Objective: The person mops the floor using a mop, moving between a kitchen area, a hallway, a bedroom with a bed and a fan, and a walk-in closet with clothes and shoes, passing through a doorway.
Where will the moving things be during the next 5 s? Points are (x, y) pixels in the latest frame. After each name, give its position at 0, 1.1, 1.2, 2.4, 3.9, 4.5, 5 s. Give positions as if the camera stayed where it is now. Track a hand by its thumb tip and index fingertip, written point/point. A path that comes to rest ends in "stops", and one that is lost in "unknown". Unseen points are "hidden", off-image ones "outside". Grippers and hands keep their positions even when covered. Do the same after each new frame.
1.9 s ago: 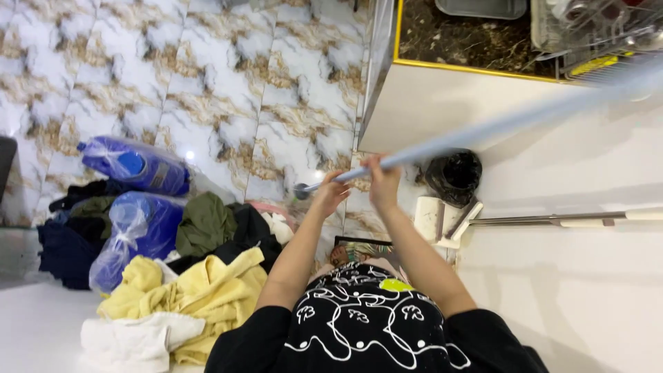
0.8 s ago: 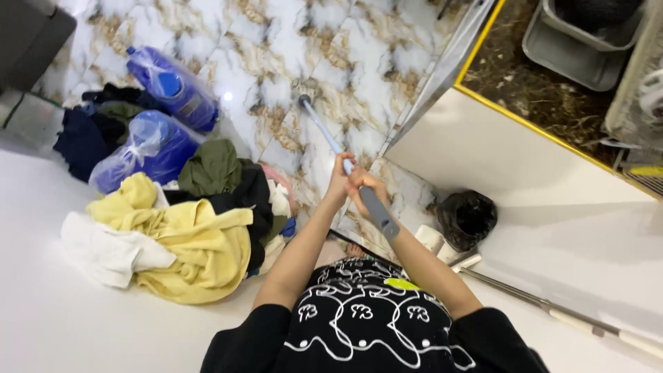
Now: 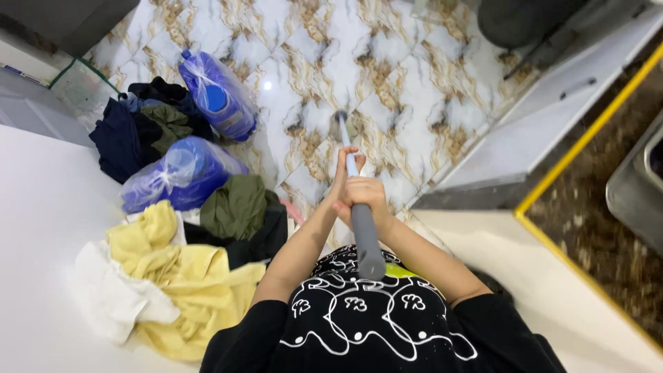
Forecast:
string mop with light blue handle and grey grip: (350, 161) outside outside outside outside outside outside
left hand: (364, 162)/(356, 153) outside outside outside outside outside outside
right hand: (333, 203)/(351, 208) outside outside outside outside outside outside

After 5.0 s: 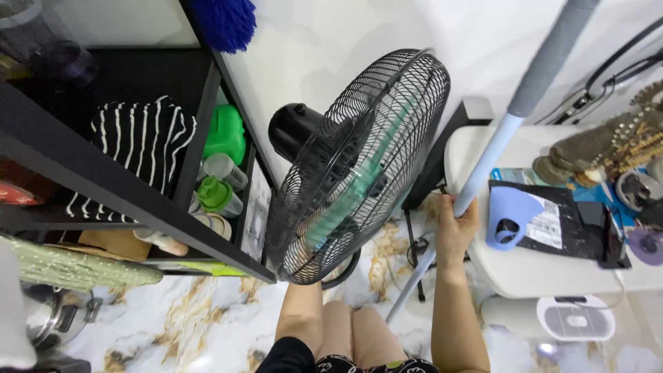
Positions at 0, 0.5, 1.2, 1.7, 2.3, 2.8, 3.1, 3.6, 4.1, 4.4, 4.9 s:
string mop with light blue handle and grey grip: (459, 207) (528, 256) (551, 320) outside outside outside outside hidden hidden hidden hidden
black pedestal fan with teal blades: (352, 168) (376, 232) (386, 239) (386, 239) (386, 239) (386, 239) (386, 239) hidden hidden hidden hidden
left hand: (325, 211)/(320, 203) (337, 242)/(331, 234) (381, 361)/(381, 353) outside outside outside outside outside unknown
right hand: (445, 196)/(448, 202) (516, 242)/(517, 246) (530, 297)/(529, 310) outside outside unknown

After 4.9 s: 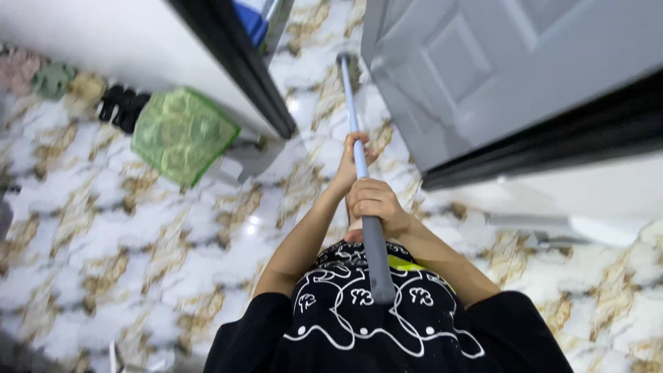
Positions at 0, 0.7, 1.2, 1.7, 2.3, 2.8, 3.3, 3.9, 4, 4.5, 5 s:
string mop with light blue handle and grey grip: (358, 150) outside outside outside outside outside outside outside outside outside outside
left hand: (377, 155)/(365, 137) (352, 35)/(344, 24) outside outside outside outside outside outside outside outside outside
right hand: (341, 241)/(360, 218) (320, 4)/outside outside outside outside outside outside outside outside outside outside

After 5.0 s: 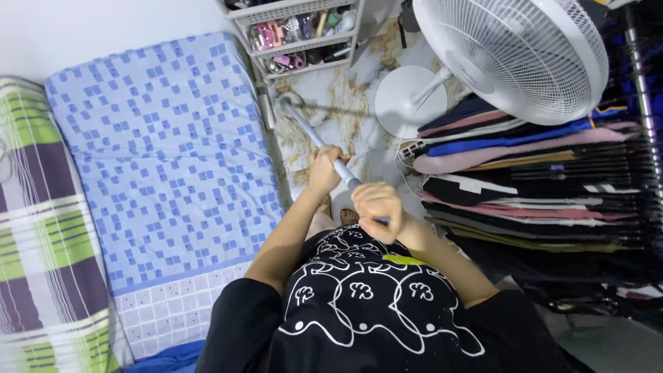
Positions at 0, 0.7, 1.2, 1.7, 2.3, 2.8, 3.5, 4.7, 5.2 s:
string mop with light blue handle and grey grip: (325, 151) (390, 107) (398, 73) (403, 91) (416, 92) (400, 88) (336, 149) (444, 225) (386, 250)
left hand: (347, 160)/(342, 160) (396, 136)/(392, 131) (399, 121)/(399, 105) (397, 125)/(399, 110) (406, 124)/(411, 111) (399, 131)/(395, 121) (371, 172)/(357, 171) (450, 233)/(440, 222) (404, 240)/(398, 239)
right hand: (362, 220)/(373, 223) (385, 170)/(396, 176) (393, 127)/(398, 133) (379, 141)/(388, 146) (376, 142)/(384, 147) (378, 157)/(386, 159) (388, 221)/(395, 227) (485, 340)/(497, 323) (471, 300)/(480, 308)

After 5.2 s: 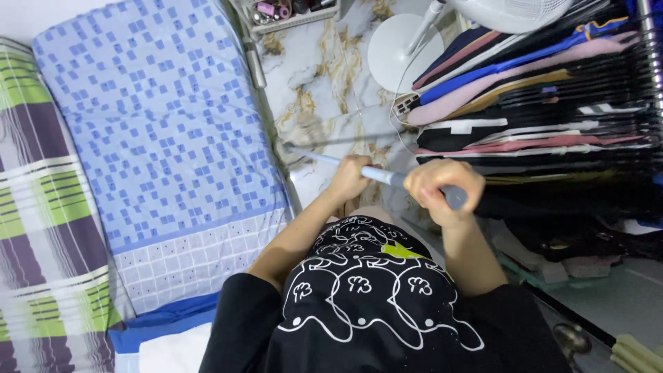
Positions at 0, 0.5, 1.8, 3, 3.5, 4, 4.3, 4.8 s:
string mop with light blue handle and grey grip: (349, 167) (400, 204) (414, 268) (400, 345) (448, 353) (399, 370) (385, 366) outside
left hand: (378, 171)/(372, 171) (419, 215)/(407, 209) (430, 272)/(421, 267) (418, 318)/(407, 317) (460, 336)/(445, 331) (415, 347)/(418, 342) (404, 326)/(394, 330) outside
right hand: (421, 188)/(430, 194) (393, 282)/(393, 287) outside outside outside outside outside outside

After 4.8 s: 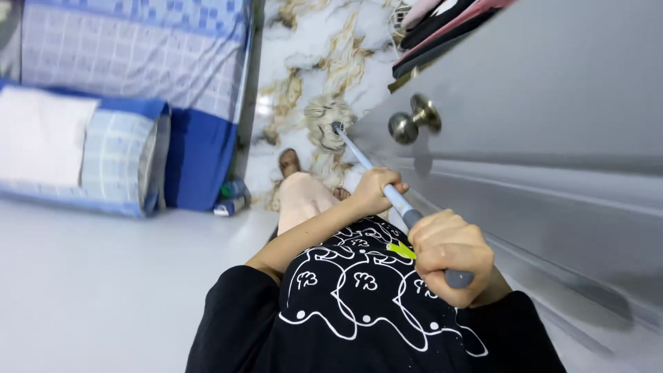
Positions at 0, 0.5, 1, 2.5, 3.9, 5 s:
string mop with light blue handle and grey grip: (375, 174) (321, 198) (389, 267) (358, 339) (414, 362) outside
left hand: (407, 188)/(393, 190) (351, 190)/(341, 196) (421, 259)/(420, 255) (376, 307)/(367, 306) (425, 332)/(418, 325) outside
right hand: (421, 261)/(424, 268) (388, 267)/(387, 273) outside outside outside outside

